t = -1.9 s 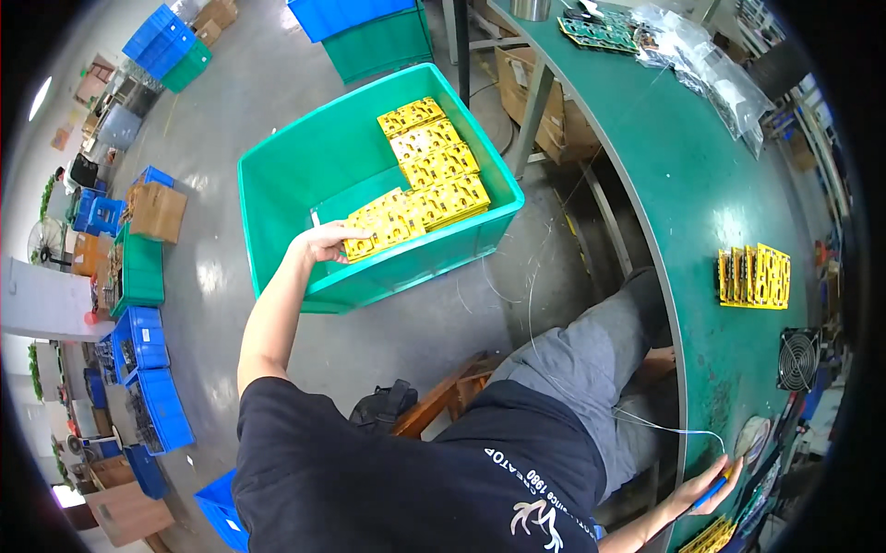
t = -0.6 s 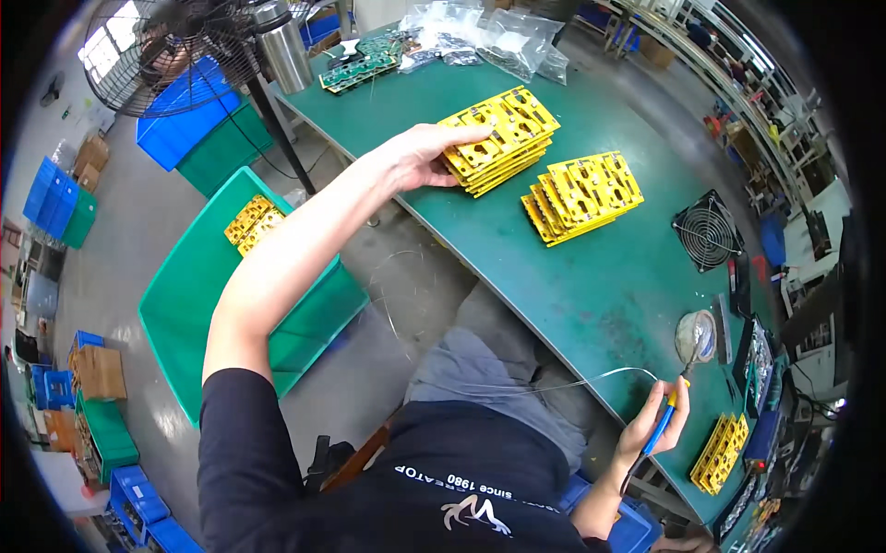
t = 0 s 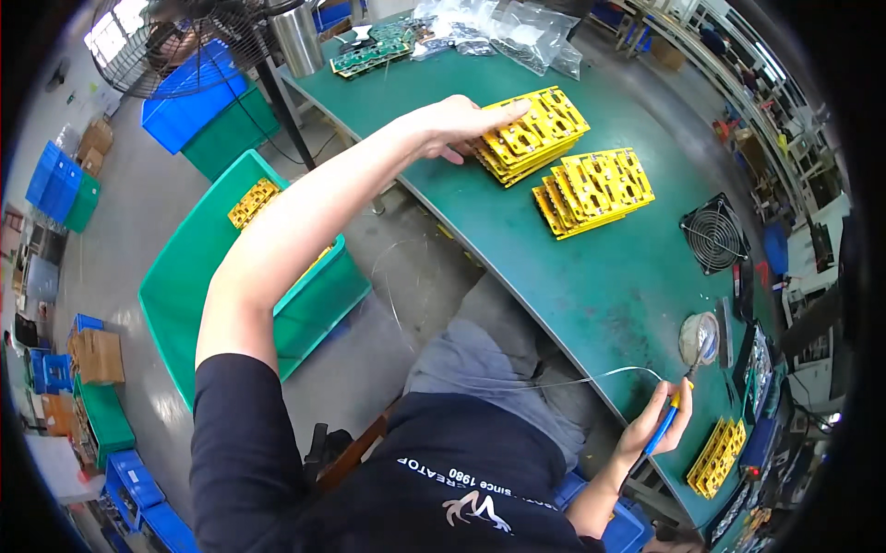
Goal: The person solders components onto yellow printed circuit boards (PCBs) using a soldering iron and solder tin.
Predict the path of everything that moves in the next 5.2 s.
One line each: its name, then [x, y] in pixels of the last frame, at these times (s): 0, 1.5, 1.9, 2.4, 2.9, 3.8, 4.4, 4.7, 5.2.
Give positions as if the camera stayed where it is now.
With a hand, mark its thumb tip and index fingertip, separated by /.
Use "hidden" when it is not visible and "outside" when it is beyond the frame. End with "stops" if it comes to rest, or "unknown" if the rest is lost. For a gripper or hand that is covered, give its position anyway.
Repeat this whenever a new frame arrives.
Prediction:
blue and yellow soldering iron: [677, 401] [692, 392] [693, 393] [694, 390] [693, 390] [679, 397] [677, 403] [678, 401] [685, 401]
stack of yellow circuit boards: hidden [269, 295] [269, 294] [265, 292] [232, 271] [493, 46] [486, 97] [485, 97] [476, 96]
left hand: [532, 110]/[493, 138] [263, 297]/[263, 300] [262, 298]/[260, 297] [257, 292]/[257, 295] [217, 278]/[225, 274] [480, 35]/[476, 43] [492, 87]/[471, 99] [489, 91]/[439, 101] [404, 178]/[369, 175]
right hand: [665, 388]/[686, 379] [688, 376]/[707, 365] [689, 377]/[707, 367] [688, 376]/[706, 366] [687, 376]/[704, 368] [672, 382]/[692, 374] [669, 385]/[689, 377] [670, 384]/[691, 376] [679, 384]/[698, 376]

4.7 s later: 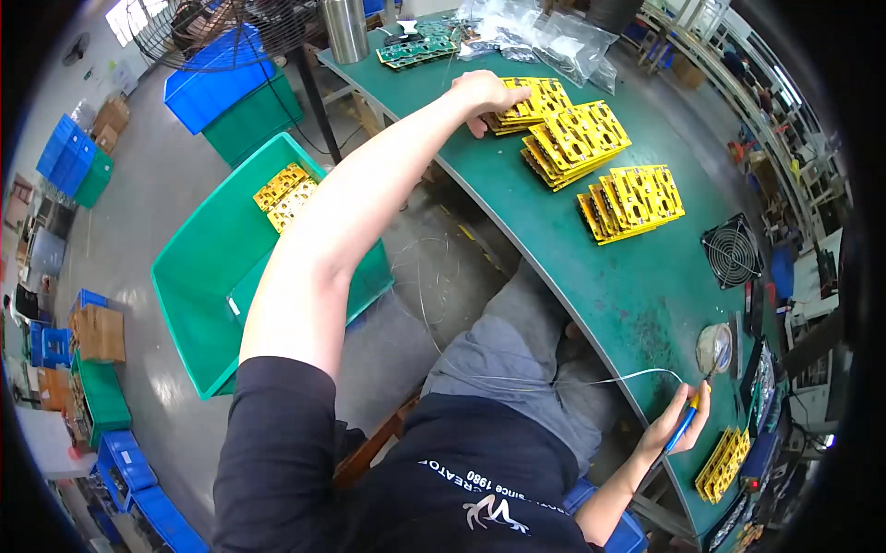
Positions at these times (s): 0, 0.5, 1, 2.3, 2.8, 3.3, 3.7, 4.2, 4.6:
thin solder wire: [616, 379] [622, 380] [623, 378] [622, 376] [624, 376] [622, 377] [621, 378] [626, 372] [632, 370]
stack of yellow circuit boards: hidden hidden [304, 298] [298, 293] [296, 291] [291, 294] [241, 267] [465, 193] [639, 167]
left hand: [535, 98]/[482, 103] [461, 173]/[419, 167] [296, 318]/[284, 315] [291, 299]/[295, 302] [286, 299]/[291, 295] [280, 298]/[286, 298] [225, 276]/[231, 264] [425, 192]/[434, 166] [635, 153]/[626, 148]
right hand: [686, 390]/[705, 383] [693, 390]/[711, 384] [697, 383]/[714, 375] [702, 381]/[717, 374] [700, 383]/[716, 375] [699, 383]/[715, 375] [696, 386]/[712, 380] [678, 389]/[697, 382] [668, 389]/[687, 385]

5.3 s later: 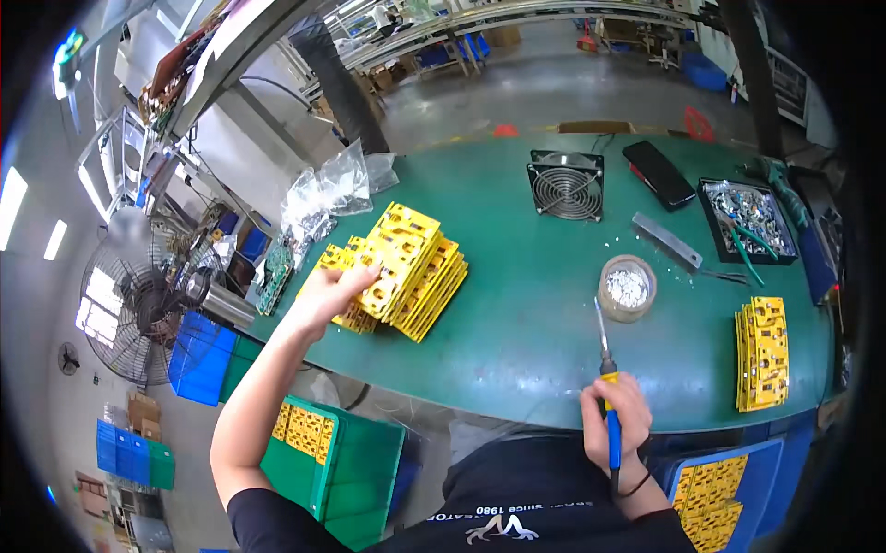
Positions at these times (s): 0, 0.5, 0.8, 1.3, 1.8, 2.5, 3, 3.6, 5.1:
blue and yellow soldering iron: [609, 380] [614, 383] [616, 383] [627, 392] [618, 413] [593, 416] [586, 407] [664, 363] [607, 405]
thin solder wire: [554, 400] [549, 399] [557, 397] [581, 405] [560, 427] [551, 423] [552, 433] hidden hidden
single yellow circuit board: hidden hidden [379, 255] [536, 354] [547, 364] stops
left hand: [376, 271]/[366, 286] [397, 286]/[359, 224] [387, 278]/[356, 215] [521, 401]/[525, 338] [536, 390]/[530, 357] [538, 421]/[537, 380] [544, 443]/[550, 424] [522, 378]/[527, 370] [542, 380]/[550, 359]
right hand: [587, 394]/[598, 384] [588, 397]/[601, 387] [589, 398]/[602, 387] [596, 408]/[614, 395] [588, 428]/[602, 414] [564, 429]/[578, 414] [556, 433]/[567, 406] [641, 373]/[655, 344] [591, 396]/[591, 386]

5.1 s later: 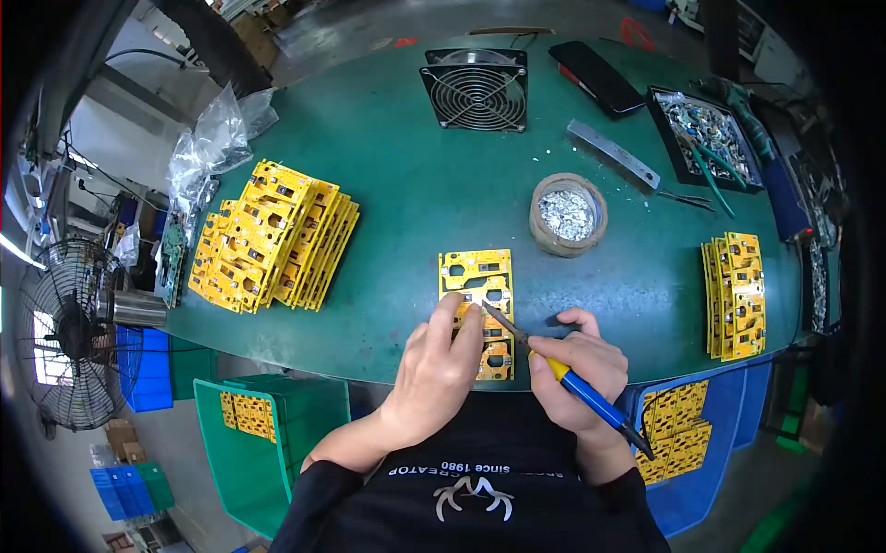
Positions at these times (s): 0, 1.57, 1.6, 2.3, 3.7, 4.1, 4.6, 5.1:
blue and yellow soldering iron: [556, 366] [566, 385] [565, 385] [608, 341] [547, 391] [545, 400] [558, 393] [552, 391]
single yellow circuit board: [476, 312] [469, 279] stops
left hand: [472, 335]/[478, 311] [451, 353]/[451, 337] [453, 354]/[453, 339] [470, 354]/[475, 337] [453, 359]/[463, 327] [443, 366]/[467, 324] [456, 358]/[465, 330] [469, 353]/[467, 338]
right hand: [536, 356]/[534, 345] [550, 375]/[553, 361] [548, 377]/[550, 364] [589, 327]/[598, 307] [530, 382]/[533, 369] [526, 388]/[529, 376] [537, 381]/[540, 367] [535, 382]/[536, 367]

